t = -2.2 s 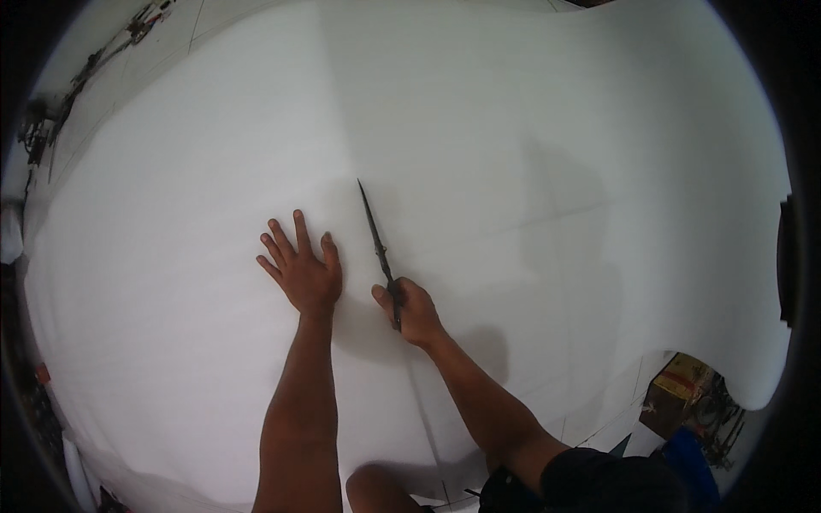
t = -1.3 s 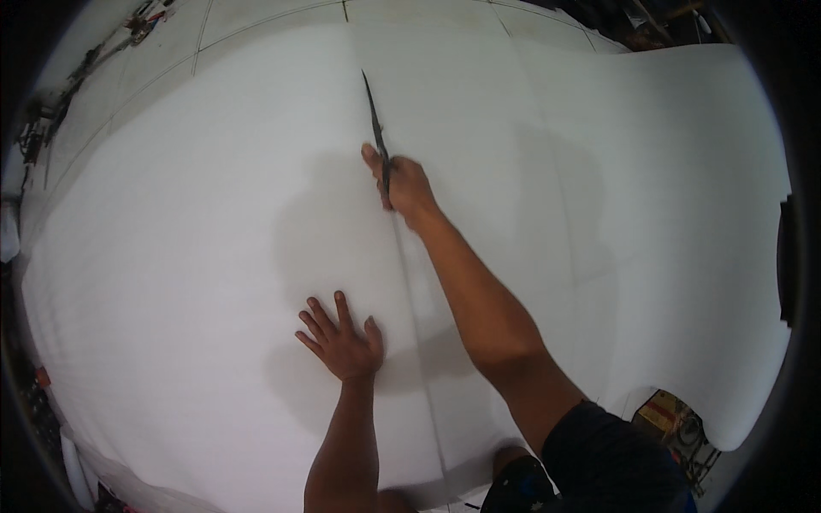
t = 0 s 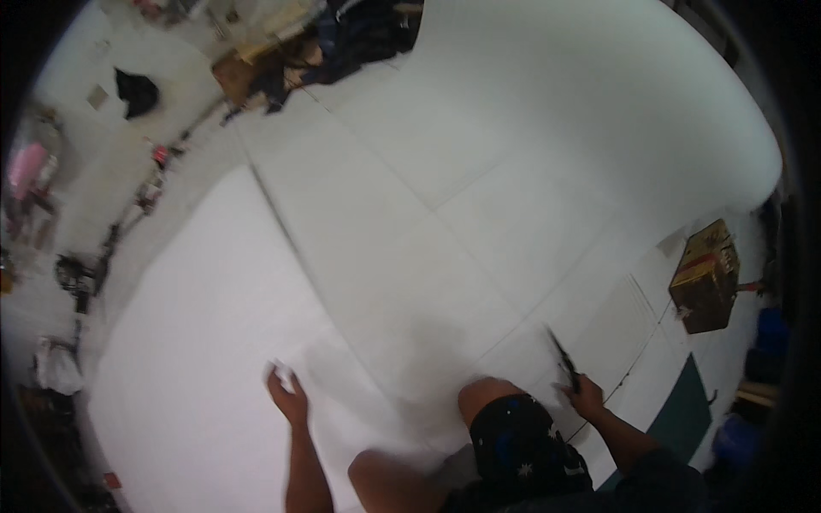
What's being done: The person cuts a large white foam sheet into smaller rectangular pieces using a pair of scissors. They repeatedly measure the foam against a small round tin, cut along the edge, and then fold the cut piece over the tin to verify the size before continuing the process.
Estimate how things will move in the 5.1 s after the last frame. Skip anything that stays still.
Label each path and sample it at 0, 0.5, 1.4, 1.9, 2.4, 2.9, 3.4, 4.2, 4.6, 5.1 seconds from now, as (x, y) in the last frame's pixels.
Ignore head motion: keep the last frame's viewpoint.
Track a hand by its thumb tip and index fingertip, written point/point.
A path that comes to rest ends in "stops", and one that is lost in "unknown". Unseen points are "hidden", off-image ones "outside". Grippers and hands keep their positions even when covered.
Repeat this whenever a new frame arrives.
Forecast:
black scissors: (566, 360) (597, 392) (603, 412) stops
long white foam sheet roll: (513, 180) (513, 180) (549, 364) (555, 359) (542, 366) stops
stack of cut white foam sheets: (218, 346) (218, 346) (218, 346) (218, 346) (241, 375) (240, 375) (241, 373) (238, 374) (239, 370) (232, 373)
left hand: (293, 377)/(276, 370) outside/(282, 511) (416, 475)/(400, 453) (416, 470)/(399, 454) (420, 448)/(397, 448) (405, 453)/(395, 449) (415, 450)/(400, 450) (410, 456)/(395, 450) stops
right hand: (559, 390)/(571, 384) (584, 418)/(594, 409) (458, 435)/(438, 424) (452, 443)/(446, 426) (431, 479)/(428, 459) (434, 472)/(431, 455) (419, 476)/(414, 461) (421, 475)/(420, 457) (433, 470)/(437, 450) (429, 468)/(430, 450)

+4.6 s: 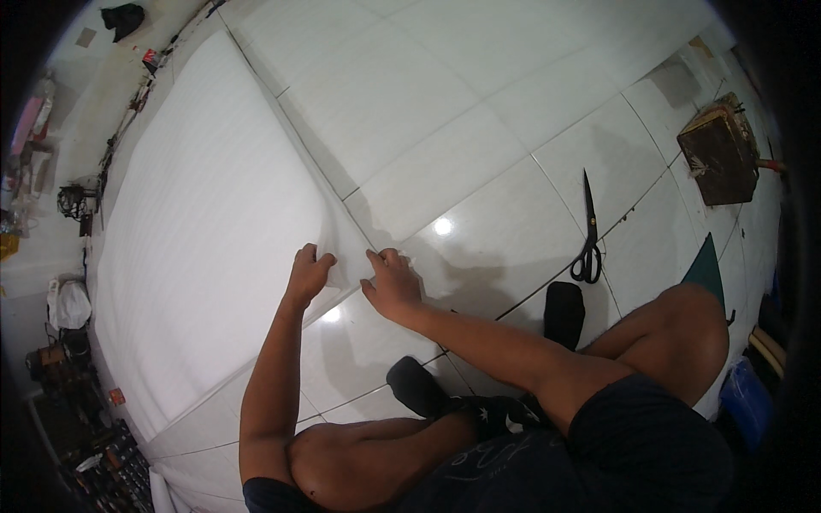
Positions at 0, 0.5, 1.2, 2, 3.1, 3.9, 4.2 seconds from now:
right hand: (365, 282)/(369, 255) (360, 281)/(363, 256) (368, 278)/(373, 257) (370, 277)/(376, 254) (348, 277)/(343, 269) (361, 275)/(365, 257) (354, 284)/(347, 274)

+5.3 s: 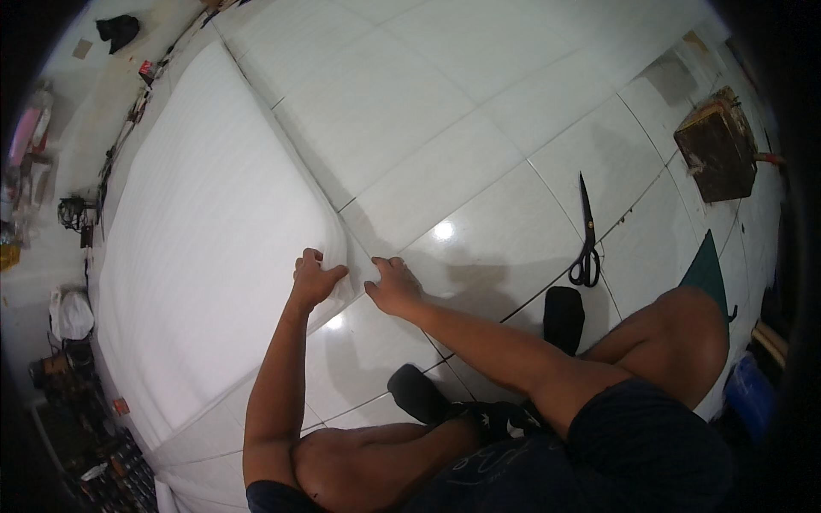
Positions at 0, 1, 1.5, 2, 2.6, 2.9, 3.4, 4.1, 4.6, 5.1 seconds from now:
long white foam sheet roll: (455, 87) (455, 87) (455, 87) (455, 87) (466, 85) (479, 63) hidden hidden hidden hidden
stack of cut white foam sheets: (208, 231) (210, 228) (209, 236) (209, 247) (256, 274) stops
left hand: (344, 270)/(318, 257) (347, 270)/(318, 257) (347, 269)/(319, 258) (346, 253)/(320, 260) (321, 255)/(299, 246) (323, 267)/(296, 251) (322, 462)/(324, 448) unknown
right hand: (370, 286)/(375, 264) (355, 294)/(357, 273) (365, 281)/(373, 260) (366, 264)/(367, 260) (407, 240)/(388, 213) (399, 177)/(406, 166) unknown

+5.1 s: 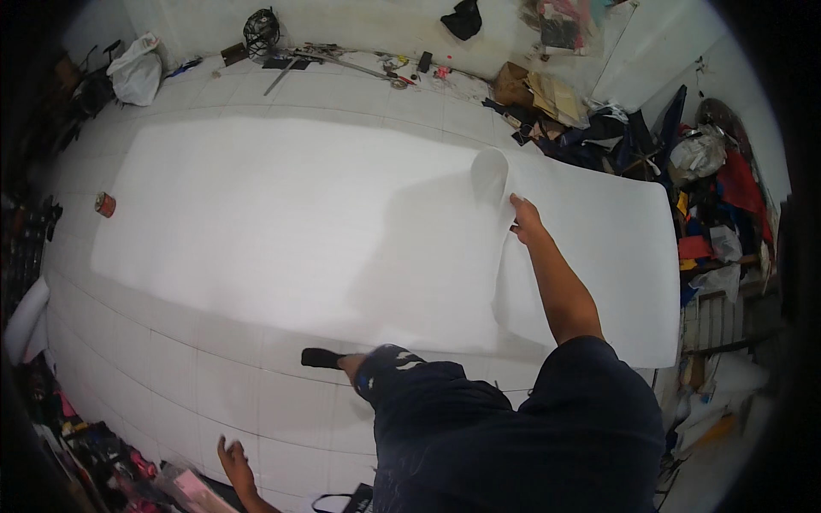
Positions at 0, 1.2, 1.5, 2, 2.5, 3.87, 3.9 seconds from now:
long white foam sheet roll: (597, 256) (275, 180) (182, 184) (107, 185) (92, 162) (124, 198) (125, 197)
left hand: (234, 446)/(224, 440) (53, 370)/(55, 370) (68, 371)/(72, 375) (16, 255)/(17, 257) (50, 202)/(52, 203) (121, 161)/(126, 167) (122, 161)/(127, 165)
right hand: (509, 193)/(506, 196) (173, 133)/(195, 133) (127, 142)/(144, 141) (88, 175)/(98, 177) (76, 181)/(81, 184) (97, 212)/(98, 211) (98, 211)/(98, 210)

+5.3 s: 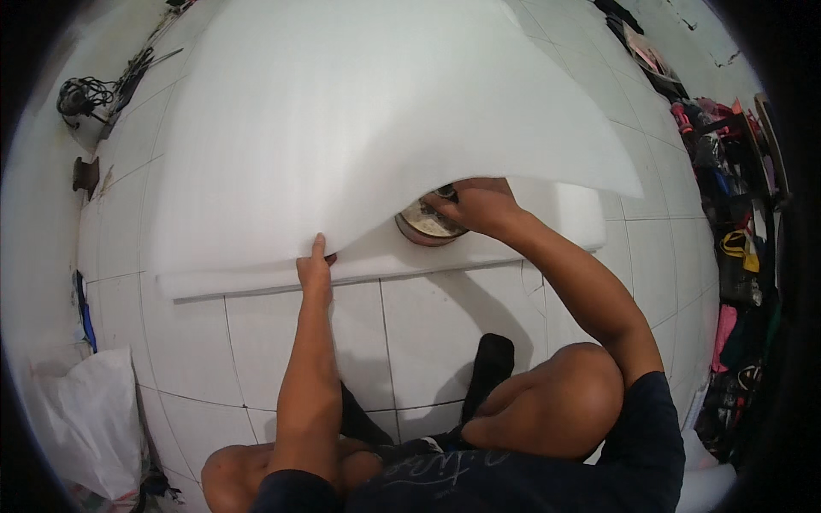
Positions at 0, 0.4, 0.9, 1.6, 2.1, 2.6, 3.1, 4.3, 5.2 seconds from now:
long white foam sheet roll: (372, 109) (378, 127) (380, 144) (413, 115) (434, 96) (447, 108) (446, 124) (448, 142) (425, 129)
round tin can: (430, 218) (443, 276) (438, 321) (448, 313) stops
left hand: (322, 233)/(323, 242) (326, 234)/(321, 247) (344, 248)/(336, 244) (343, 254)/(337, 255) (325, 252)/(318, 253) (273, 252)/(283, 245) (276, 256)/(282, 254) (373, 281)/(367, 245) (346, 285)/(343, 251)
right hand: (432, 204)/(454, 197) (454, 288)/(471, 270) (443, 343)/(456, 326) (474, 274)/(479, 252) (575, 219)/(588, 223) (586, 215)/(594, 220) (589, 214)/(592, 221) (614, 228)/(613, 227) (584, 213)/(604, 212)

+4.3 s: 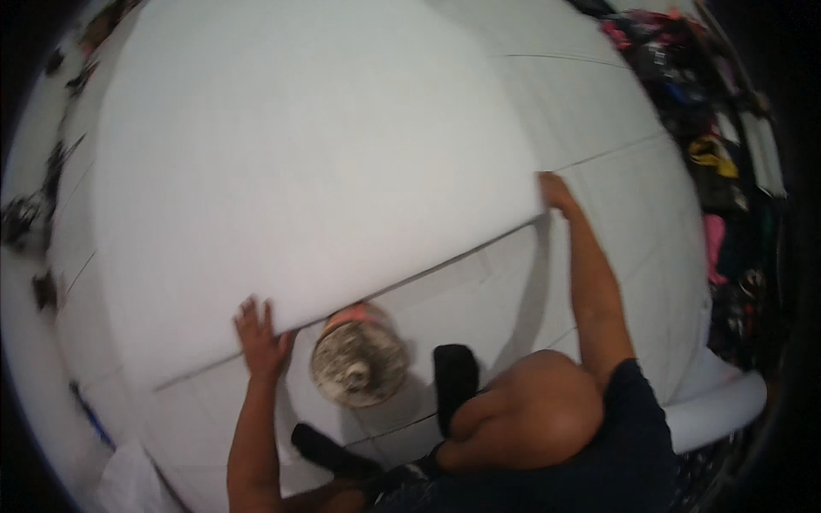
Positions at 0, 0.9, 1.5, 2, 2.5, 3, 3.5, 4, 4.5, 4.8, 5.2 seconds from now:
long white foam sheet roll: (308, 160) (274, 160) (242, 201) (232, 181) (188, 50) stops
round tin can: (358, 358) (358, 358) (345, 363) (294, 279) (273, 260) (273, 260) (273, 260) hidden hidden hidden hidden
left hand: (286, 335)/(262, 305) (263, 347)/(244, 319) (274, 343)/(255, 312) (281, 345)/(254, 315) (268, 414)/(251, 391) (160, 489)/(160, 486) (498, 93)/(447, 154) outside outside outside outside
right hand: (527, 177)/(526, 175) (486, 176)/(510, 166) (356, 387)/(349, 366) (293, 300)/(293, 279) (311, 361)/(298, 270) (669, 387)/(665, 391) (668, 48)/(663, 60) (650, 100)/(652, 112) outside outside outside

